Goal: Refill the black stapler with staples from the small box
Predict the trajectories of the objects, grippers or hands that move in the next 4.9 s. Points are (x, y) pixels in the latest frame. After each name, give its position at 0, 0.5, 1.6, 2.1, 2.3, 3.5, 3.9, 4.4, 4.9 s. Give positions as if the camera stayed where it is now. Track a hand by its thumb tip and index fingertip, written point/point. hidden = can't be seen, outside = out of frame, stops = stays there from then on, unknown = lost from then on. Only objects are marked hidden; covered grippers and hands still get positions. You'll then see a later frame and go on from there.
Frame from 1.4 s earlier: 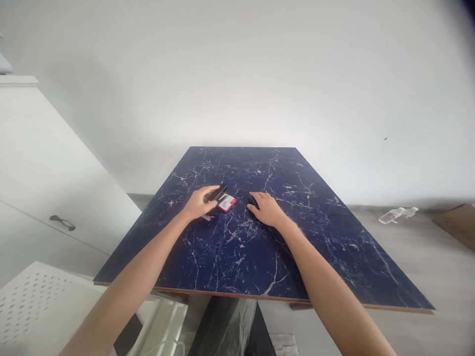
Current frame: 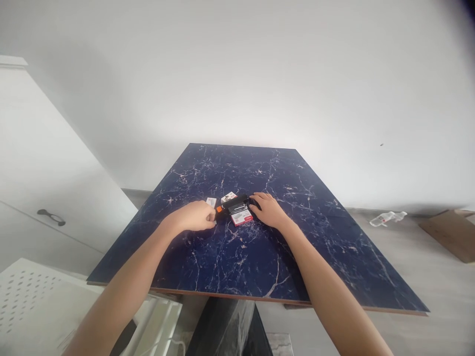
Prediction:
silver strip of staples: (221, 210) (227, 198) (256, 193) (258, 194) (262, 194) (289, 188) (283, 187) (268, 201) (272, 200)
left hand: (216, 225)/(209, 227) (233, 201)/(232, 199) (224, 207)/(230, 201) (227, 213)/(230, 203) (226, 207)/(229, 198) stops
right hand: (251, 204)/(249, 197) (249, 198)/(245, 197) (253, 193)/(253, 189) (257, 189)/(255, 191) (261, 188)/(258, 195) (285, 189)/(287, 184) (281, 183)/(281, 183) (264, 201)/(264, 200) (268, 202)/(266, 200)

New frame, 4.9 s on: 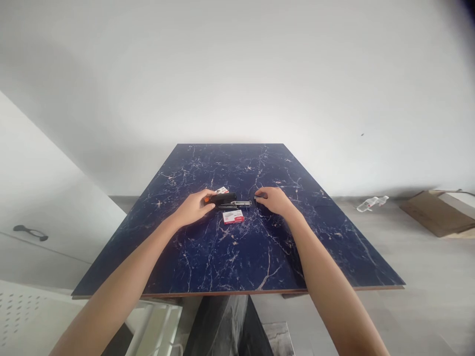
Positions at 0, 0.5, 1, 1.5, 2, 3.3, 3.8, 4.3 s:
silver strip of staples: (259, 196) (247, 200) (249, 200) (242, 203) (244, 203) hidden hidden hidden
right hand: (258, 198)/(255, 196) (247, 202)/(246, 198) (245, 202)/(244, 199) (250, 202)/(248, 200) (257, 202)/(254, 201) (243, 204)/(244, 203) (240, 204)/(241, 204) (239, 203)/(241, 203)

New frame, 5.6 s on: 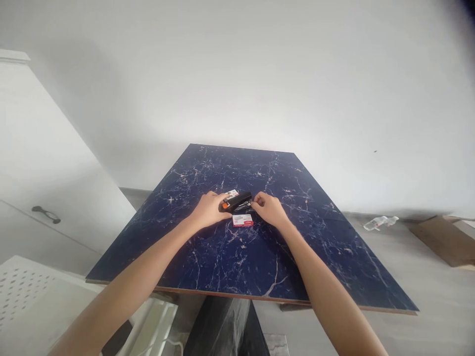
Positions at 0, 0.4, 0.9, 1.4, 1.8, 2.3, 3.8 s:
black stapler with orange tab: (237, 202) (247, 208) stops
red and white staple box: (243, 221) (265, 228) (262, 203) (223, 223) (224, 220) (233, 215) (234, 216)
red and white staple box: hidden (213, 207) (233, 218) (233, 218) (233, 218) hidden hidden
left hand: (233, 216)/(233, 200) (221, 219)/(225, 201) (237, 228)/(239, 202) (221, 225)/(227, 212) (228, 229)/(224, 220) (236, 228)/(234, 216) (232, 229)/(238, 196)
right hand: (255, 205)/(255, 205) (259, 216)/(258, 214) (262, 206)/(259, 197) (258, 187)/(256, 189) (248, 201)/(253, 203) (246, 204)/(253, 204) (243, 206)/(250, 206)

